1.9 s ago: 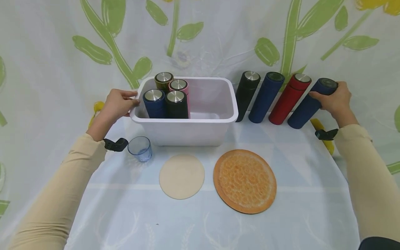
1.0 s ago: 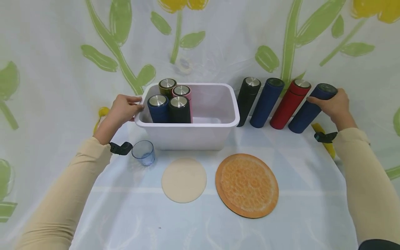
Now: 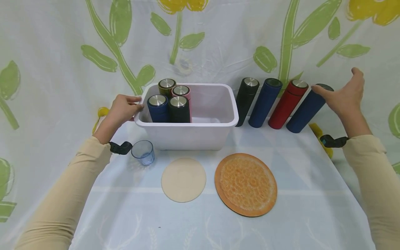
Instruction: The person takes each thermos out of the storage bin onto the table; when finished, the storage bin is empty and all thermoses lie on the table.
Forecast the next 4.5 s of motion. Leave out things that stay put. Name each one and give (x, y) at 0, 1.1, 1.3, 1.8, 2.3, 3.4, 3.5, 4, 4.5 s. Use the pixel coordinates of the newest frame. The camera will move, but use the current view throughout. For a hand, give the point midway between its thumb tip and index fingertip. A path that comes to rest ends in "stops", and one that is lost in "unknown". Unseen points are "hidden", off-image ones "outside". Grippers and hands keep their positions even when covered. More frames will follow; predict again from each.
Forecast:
right hand: (336, 75) (288, 81) (284, 84) (273, 89) (262, 96) (236, 102) (235, 102) (222, 103) (211, 106)

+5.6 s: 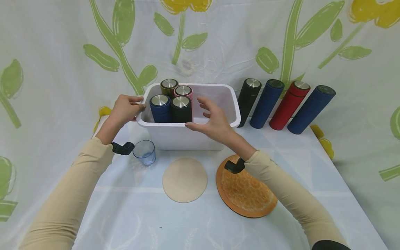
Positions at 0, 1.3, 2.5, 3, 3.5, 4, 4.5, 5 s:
black thermos with steel lid: (181, 112) (181, 112) (185, 114) (188, 113) (191, 111) (197, 108) (205, 103) (210, 97)
right hand: (190, 111) (179, 105) (181, 108) (183, 107) (187, 105) (193, 98) (203, 91) (210, 84)

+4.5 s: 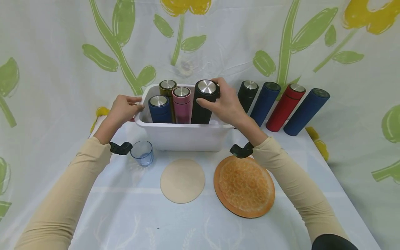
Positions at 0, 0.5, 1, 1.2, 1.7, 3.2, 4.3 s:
black thermos with steel lid: (204, 103) (208, 98) (216, 92) (219, 88) (233, 77) (273, 82) (255, 108)
right hand: (202, 92) (209, 85) (218, 77) (222, 73) (241, 62) (285, 67) (262, 93)

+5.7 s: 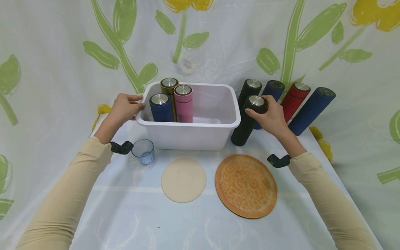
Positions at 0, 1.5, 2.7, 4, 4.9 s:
right hand: (253, 105) (256, 94) (234, 91) (211, 100) (200, 105)

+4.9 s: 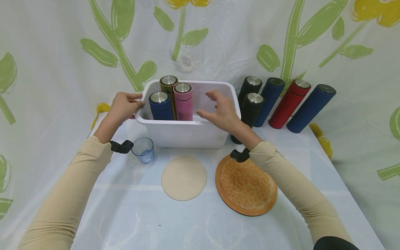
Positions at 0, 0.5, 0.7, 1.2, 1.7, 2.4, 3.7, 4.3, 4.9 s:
right hand: (200, 103) (196, 102) (194, 101) (191, 98) (188, 95) (182, 91) (177, 88) (175, 91) (176, 94)

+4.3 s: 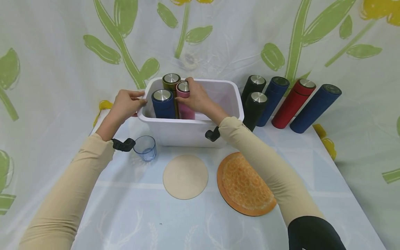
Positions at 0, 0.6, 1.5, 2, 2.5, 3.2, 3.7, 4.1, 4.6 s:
pink thermos: (186, 101) (186, 102) (193, 98) (196, 96) (200, 94) (210, 90) (219, 90) (229, 89) (248, 94)
right hand: (178, 90) (179, 92) (186, 86) (190, 84) (195, 81) (207, 79) (220, 81) (233, 82) (256, 86)

